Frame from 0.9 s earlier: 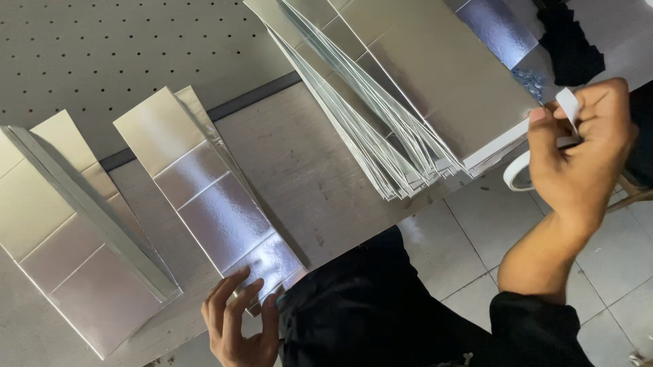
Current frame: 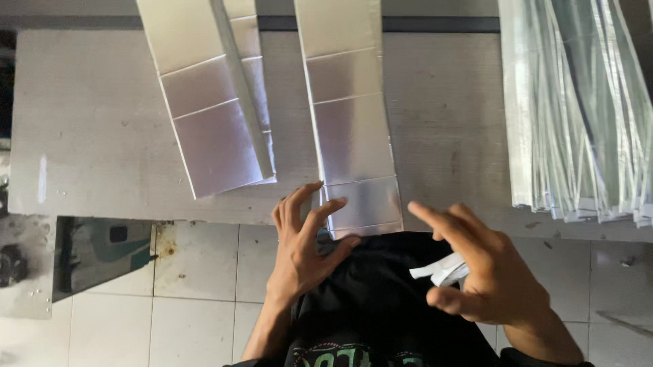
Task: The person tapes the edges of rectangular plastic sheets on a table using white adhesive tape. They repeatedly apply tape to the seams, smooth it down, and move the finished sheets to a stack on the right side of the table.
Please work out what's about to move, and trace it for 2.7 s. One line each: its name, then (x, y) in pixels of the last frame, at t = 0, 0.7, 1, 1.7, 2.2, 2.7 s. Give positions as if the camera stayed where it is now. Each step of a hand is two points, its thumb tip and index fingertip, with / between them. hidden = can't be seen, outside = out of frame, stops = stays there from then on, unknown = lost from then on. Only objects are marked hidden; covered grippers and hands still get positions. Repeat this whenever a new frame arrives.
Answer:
white adhesive tape roll: (452, 272) (373, 246) (372, 248) (403, 245) (424, 244) (425, 243)
left hand: (358, 242)/(343, 208) (333, 248)/(337, 213) (321, 239)/(336, 214) (331, 239)/(339, 218) (336, 237)/(344, 216) (346, 237)/(345, 217)
right hand: (440, 300)/(425, 217) (348, 236)/(355, 241) (348, 236)/(355, 243) (377, 248)/(388, 226) (396, 234)/(412, 240) (392, 229)/(415, 242)

